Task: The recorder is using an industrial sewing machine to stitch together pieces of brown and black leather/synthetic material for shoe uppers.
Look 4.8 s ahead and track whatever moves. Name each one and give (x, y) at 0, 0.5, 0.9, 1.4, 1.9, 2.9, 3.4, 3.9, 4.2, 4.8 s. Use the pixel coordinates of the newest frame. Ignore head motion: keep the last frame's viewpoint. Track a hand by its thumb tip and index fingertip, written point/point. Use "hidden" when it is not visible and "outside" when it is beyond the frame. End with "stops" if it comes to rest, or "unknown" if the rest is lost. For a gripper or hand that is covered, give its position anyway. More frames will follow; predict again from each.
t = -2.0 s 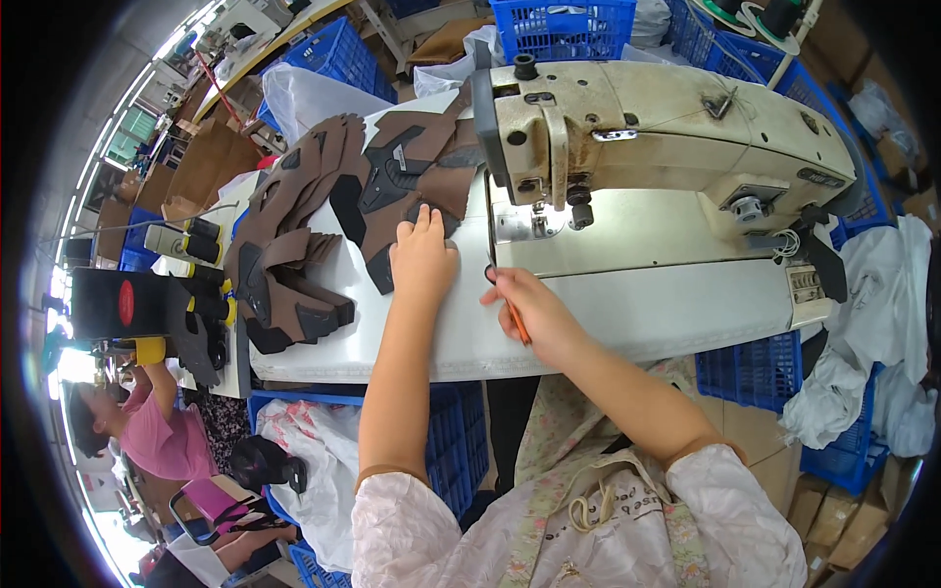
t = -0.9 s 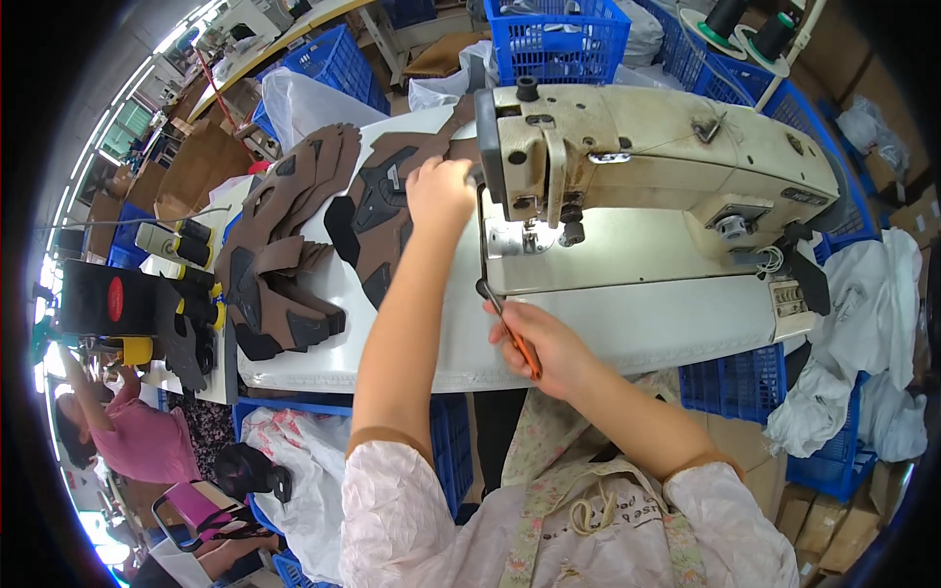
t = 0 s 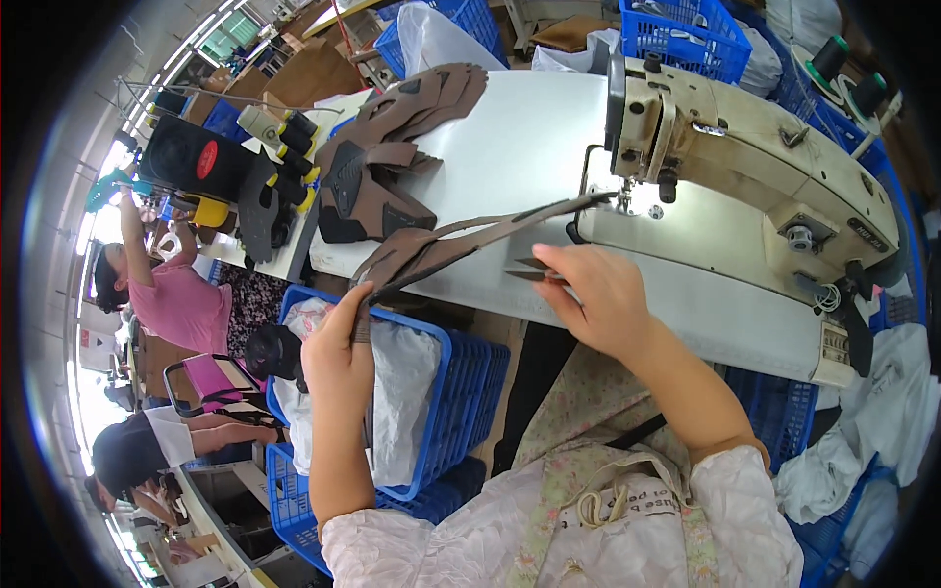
orange thread snips: (545, 275) (512, 267) (501, 265) (493, 304) (403, 440) (408, 497) (483, 486) (501, 450) (497, 449) (501, 532)
brown and black shoe upper: (419, 253) (420, 269) (421, 266) (407, 272) (377, 252) (403, 275) (490, 319) (531, 319) (468, 327) (303, 343)
left hand: (361, 308)/(365, 288) (368, 320)/(371, 300) (369, 315)/(372, 295) (365, 305)/(368, 282) (358, 247)/(351, 226) (390, 225)/(394, 208) (493, 224)/(496, 214) (522, 220)/(525, 206) unknown
right hand: (541, 286)/(539, 250) (522, 268)/(512, 247) (518, 267)/(503, 246) (524, 295)/(498, 280) (444, 425)/(409, 414) (464, 467)/(422, 462) (544, 469)/(530, 448) (575, 447)/(556, 425) (557, 427)/(548, 412) (562, 491)/(558, 442)

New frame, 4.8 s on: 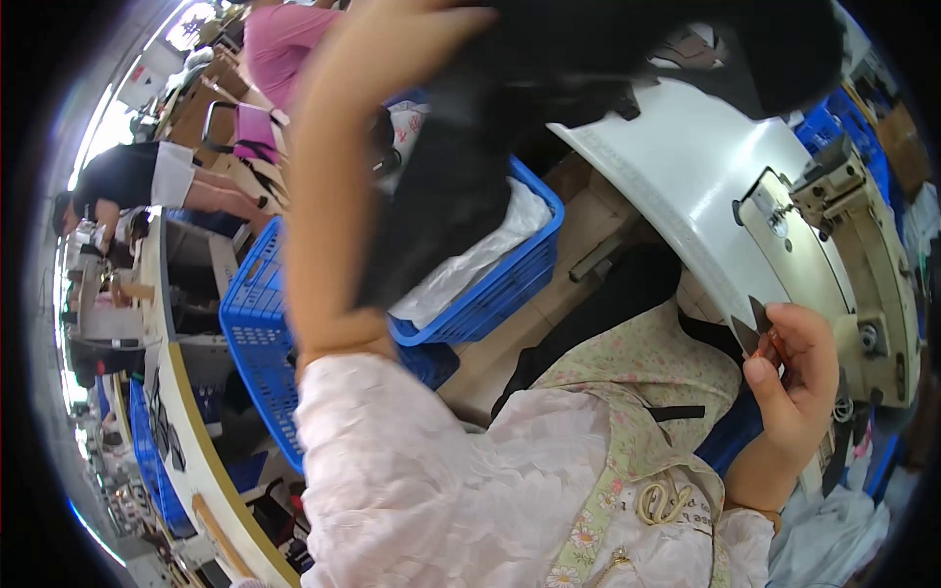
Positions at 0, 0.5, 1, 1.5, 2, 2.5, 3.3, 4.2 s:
orange thread snips: (765, 341) (683, 279) (722, 267) (793, 367) (822, 441) (824, 456) stops
brown and black shoe upper: (544, 81) (244, 336) hidden hidden hidden hidden hidden hidden
brown and black shoe upper: (593, 33) (593, 33) (593, 33) (603, 26) outside (634, 16) (735, 294) (710, 290)
small dark leather patch: (836, 463) (836, 463) (836, 463) (836, 463) (836, 463) (831, 465) (782, 407) (800, 403)
left hand: (461, 26)/(477, 12) (260, 321)/(254, 313) (473, 74)/(473, 52) (616, 32)/(606, 26) outside outside (761, 270)/(769, 256) (699, 229)/(741, 225)
right hand: (744, 360)/(766, 309) (679, 307)/(683, 261) (691, 298)/(693, 262) (756, 371)/(760, 348) (807, 454)/(816, 441) (821, 469)/(837, 461) (763, 430)/(761, 377) (799, 411)/(780, 388)

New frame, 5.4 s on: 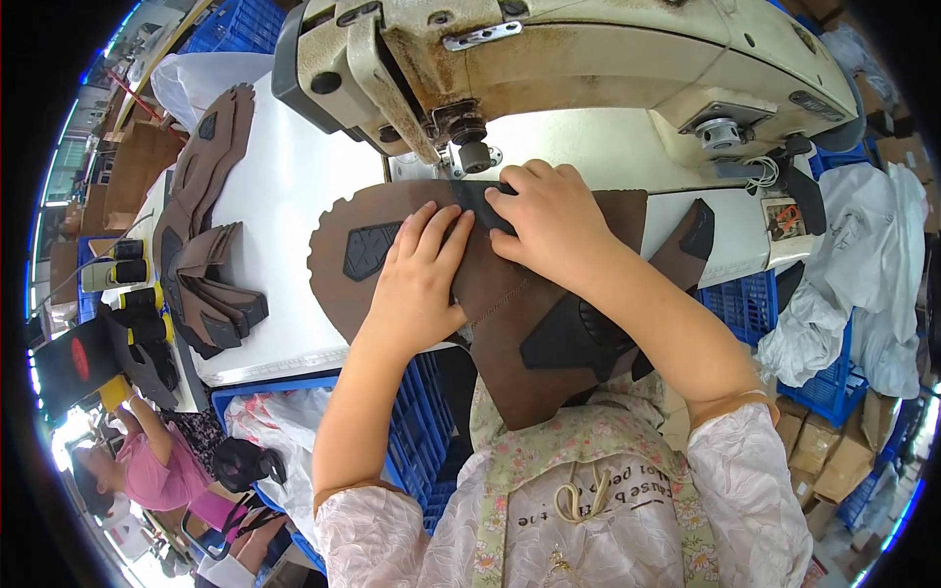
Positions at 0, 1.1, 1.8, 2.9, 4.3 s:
brown and black shoe upper: (507, 301) (498, 282) (496, 278) (501, 271) (476, 276)
small dark leather patch: (482, 204) (476, 185) (476, 185) (491, 184) (491, 196)
left hand: (459, 287)/(470, 215) (459, 256)/(466, 185) (456, 262)/(461, 192) (460, 260)/(463, 190) (405, 228)/(432, 187)
right hand: (504, 238)/(500, 200) (495, 209)/(493, 173) (493, 211)/(488, 173) (490, 214)/(487, 175) (528, 223)/(511, 195)

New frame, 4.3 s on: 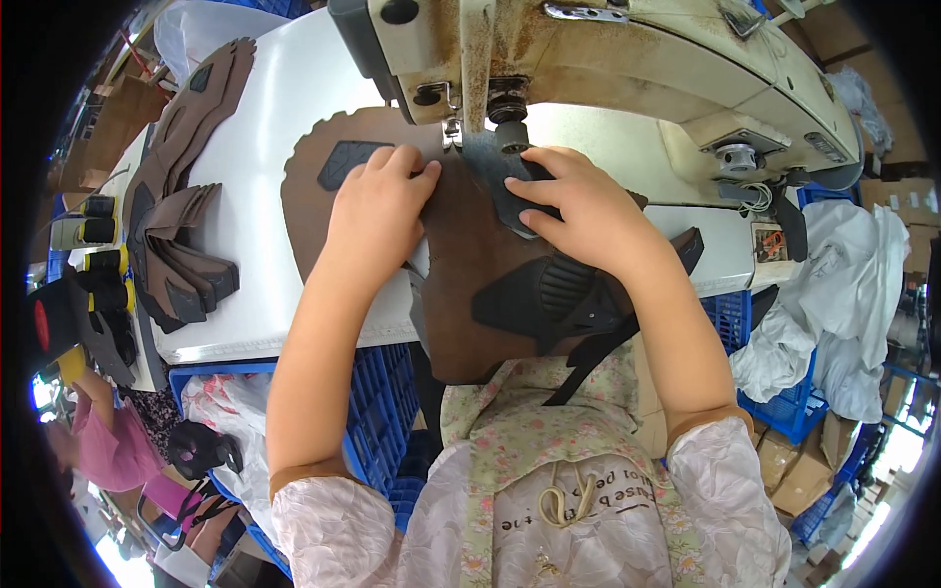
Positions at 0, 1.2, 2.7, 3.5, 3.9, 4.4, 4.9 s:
brown and black shoe upper: (470, 265) (455, 244) (436, 215) (442, 207) (446, 199) (449, 190) (456, 193)
small dark leather patch: (497, 184) (490, 182) (484, 166) (487, 149) (487, 139) stops
left hand: (400, 207)/(435, 166) (429, 211)/(427, 165) (390, 202)/(396, 152) (410, 203)/(414, 162) (416, 189)/(417, 151) (417, 174)/(418, 139) (422, 159)/(420, 129)
right hand: (531, 216)/(516, 185) (504, 232)/(500, 201) (471, 223)/(481, 198) (483, 206)/(485, 174) (486, 186)/(484, 157) (486, 175)/(499, 155) (486, 175)/(499, 156)

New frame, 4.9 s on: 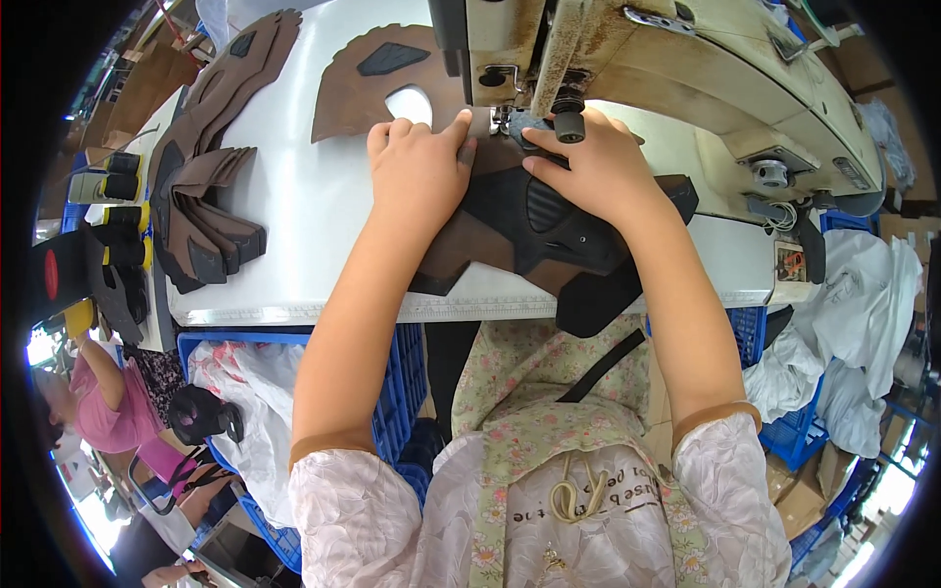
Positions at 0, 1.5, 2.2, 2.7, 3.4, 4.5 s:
brown and black shoe upper: (497, 179) (491, 180) (485, 174) (474, 160) (470, 177) (439, 157)
left hand: (466, 143)/(466, 113) (475, 133)/(466, 113) (473, 115)/(466, 101) (463, 108)/(463, 87) (451, 143)/(448, 114) (488, 211)/(512, 172)
right hand: (529, 165)/(543, 149) (540, 209)/(535, 172) (530, 194)/(528, 158) (518, 181)/(522, 150) (525, 166)/(526, 162) (542, 151)/(520, 133)

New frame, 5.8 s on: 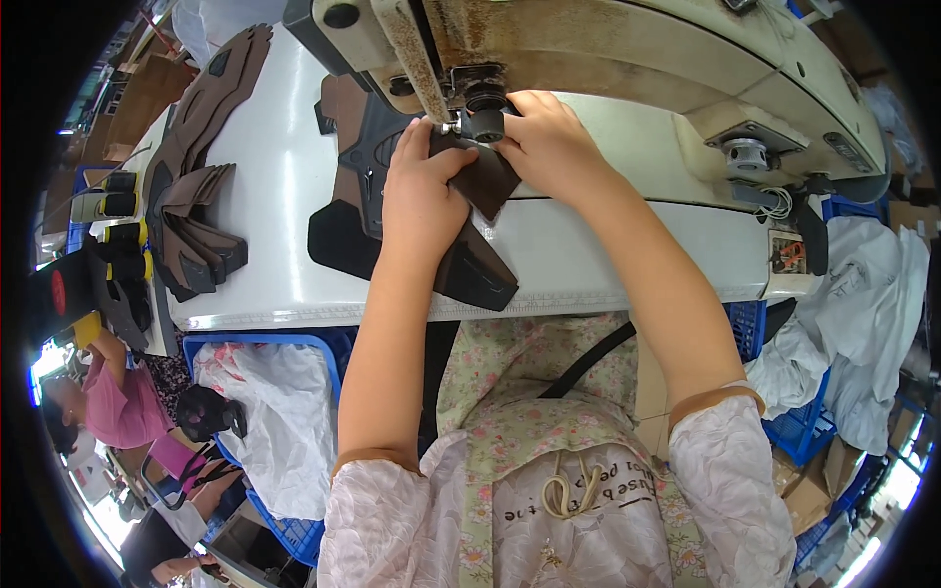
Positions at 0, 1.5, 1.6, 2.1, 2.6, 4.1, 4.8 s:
brown and black shoe upper: (385, 159) (374, 155) (374, 154) (376, 151) (439, 162) (452, 167) (451, 175)
small dark leather patch: (503, 115) (475, 123) (475, 122) (495, 120) (525, 127) (522, 151) (520, 153)
left hand: (446, 178)/(472, 149) (445, 166)/(467, 142) (445, 166)/(467, 142) (440, 167)/(466, 141) (417, 169)/(456, 145) (414, 169)/(430, 148) (415, 173)/(429, 155)
right hand: (498, 141)/(478, 115) (497, 137)/(484, 113) (496, 137)/(483, 114) (504, 129)/(497, 105) (556, 48)/(551, 29) (619, 142)/(629, 103) (618, 145)/(628, 108)

